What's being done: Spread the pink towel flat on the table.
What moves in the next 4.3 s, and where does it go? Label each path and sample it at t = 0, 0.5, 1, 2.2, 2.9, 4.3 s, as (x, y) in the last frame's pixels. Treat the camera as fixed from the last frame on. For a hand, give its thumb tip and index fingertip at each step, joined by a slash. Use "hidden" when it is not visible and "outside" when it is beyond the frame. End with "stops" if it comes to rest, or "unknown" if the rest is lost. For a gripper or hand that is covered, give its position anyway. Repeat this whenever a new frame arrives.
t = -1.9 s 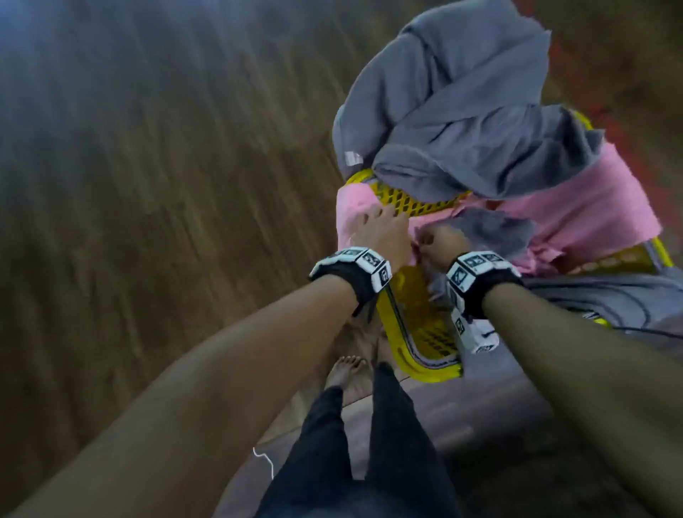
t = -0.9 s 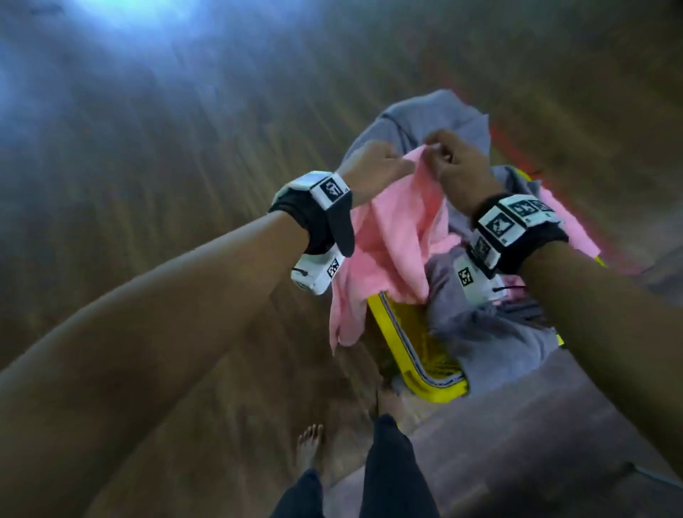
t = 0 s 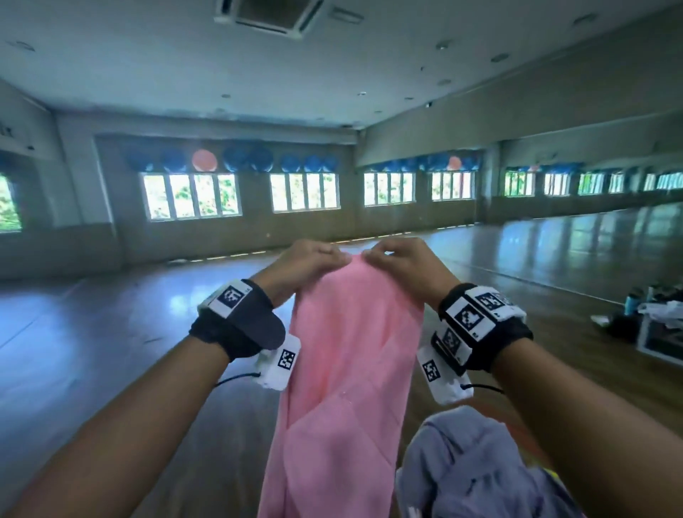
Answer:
pink towel: (347, 390) outside outside outside outside outside
left hand: (352, 261)/(342, 274) (346, 370)/(339, 388) (337, 471)/(334, 492) (325, 499)/outside outside (341, 498)/(345, 504)
right hand: (364, 252)/(364, 265) (349, 373)/(354, 391) (340, 501)/(335, 512) outside (359, 508)/outside outside

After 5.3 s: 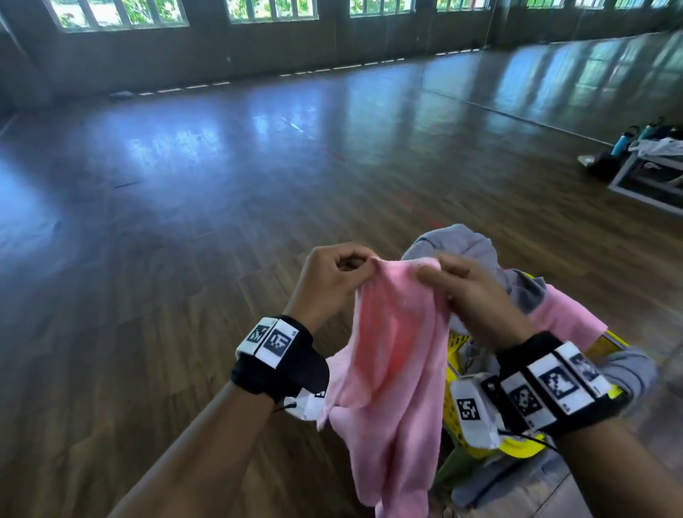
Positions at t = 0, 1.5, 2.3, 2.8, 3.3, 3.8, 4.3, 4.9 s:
pink towel: (393, 379) (395, 369) (399, 370) (395, 370) (388, 379) (390, 373) (406, 370) (444, 373)
left hand: (372, 262)/(380, 261) (380, 279)/(384, 279) (388, 245)/(387, 233) (414, 255)/(413, 252) (389, 257)/(393, 274) (388, 262)/(378, 283) (400, 269)/(376, 295) (409, 287)/(393, 310)
right hand: (408, 272)/(419, 286) (419, 255)/(414, 273) (400, 272)/(409, 297) (426, 244)/(422, 249) (397, 279)/(415, 300) (408, 270)/(417, 287) (445, 250)/(445, 263) (523, 272)/(516, 290)

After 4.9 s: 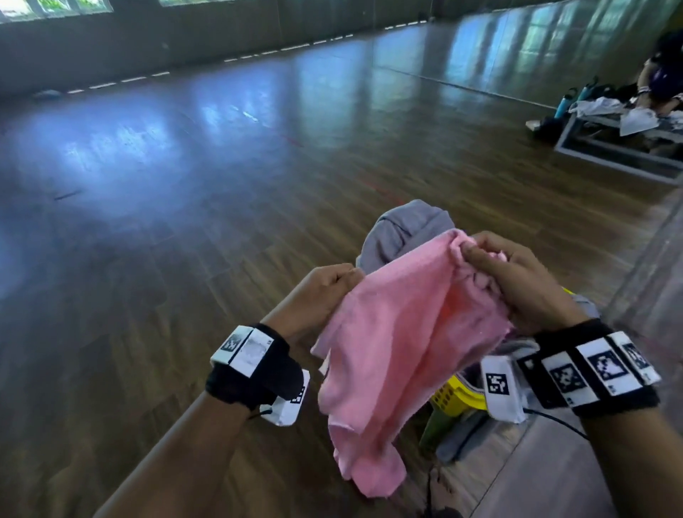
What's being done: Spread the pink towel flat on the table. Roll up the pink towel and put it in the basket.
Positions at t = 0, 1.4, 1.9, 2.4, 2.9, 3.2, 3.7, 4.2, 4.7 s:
pink towel: (400, 347) outside outside outside outside outside outside outside outside
left hand: (361, 270)/(348, 294) outside outside outside outside outside outside unknown
right hand: (461, 243)/(458, 260) outside outside outside outside outside unknown

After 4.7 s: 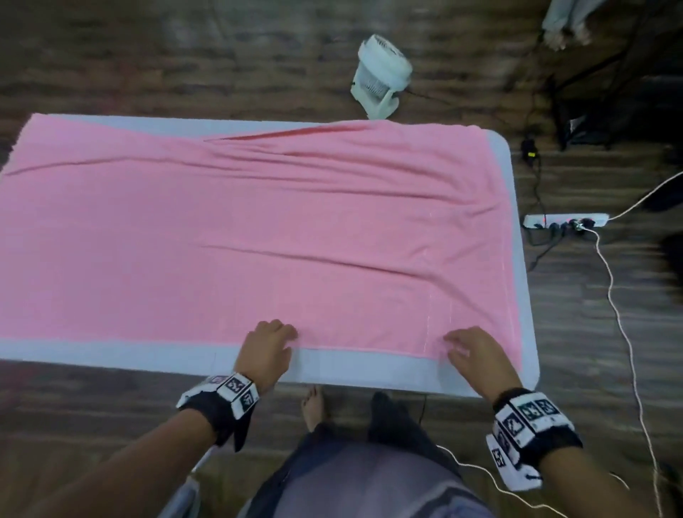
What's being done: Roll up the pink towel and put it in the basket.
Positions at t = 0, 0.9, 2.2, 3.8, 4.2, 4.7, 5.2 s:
pink towel: (261, 235) (262, 242) (211, 232) (275, 245) stops
left hand: (284, 353)/(293, 340) (228, 380)/(243, 367) (10, 376)/(25, 362) unknown
right hand: (452, 354)/(445, 341) (400, 418)/(397, 405) (92, 356)/(91, 359) unknown

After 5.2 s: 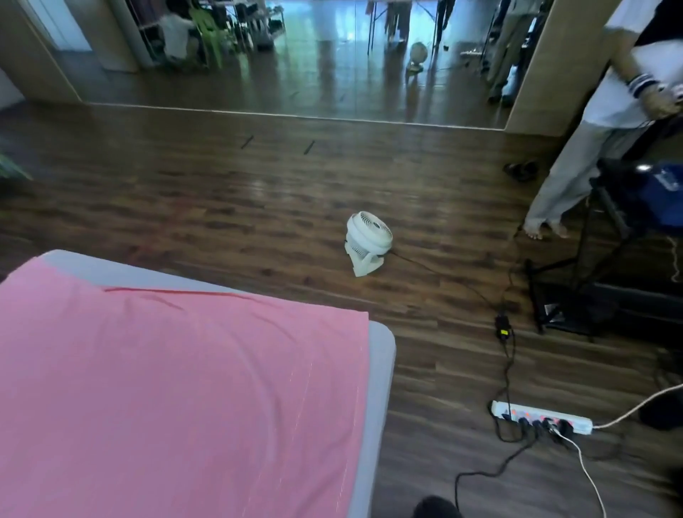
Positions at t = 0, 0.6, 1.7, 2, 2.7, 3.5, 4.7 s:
pink towel: (160, 401) (160, 401) (160, 401) (160, 401) (142, 384) (144, 351) (114, 316)

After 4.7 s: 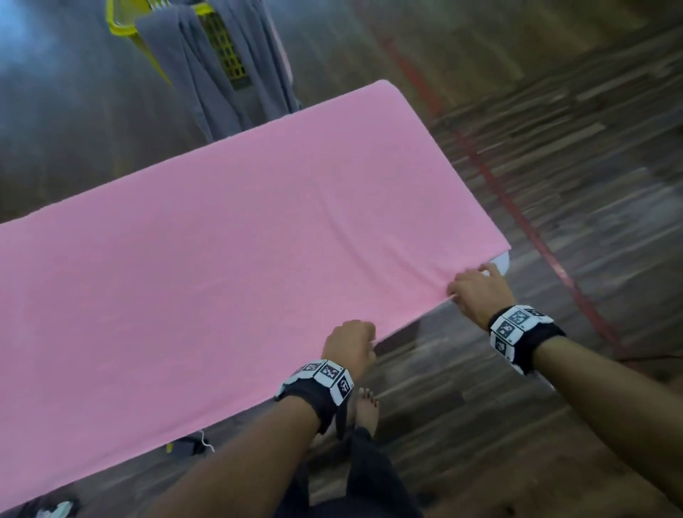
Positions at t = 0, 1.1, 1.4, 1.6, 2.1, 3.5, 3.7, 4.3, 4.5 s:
pink towel: (229, 278) (215, 281) stops
left hand: (367, 343)/(368, 341) (292, 410)/(299, 405) unknown
right hand: (468, 314)/(462, 307) (460, 371)/(461, 373) unknown

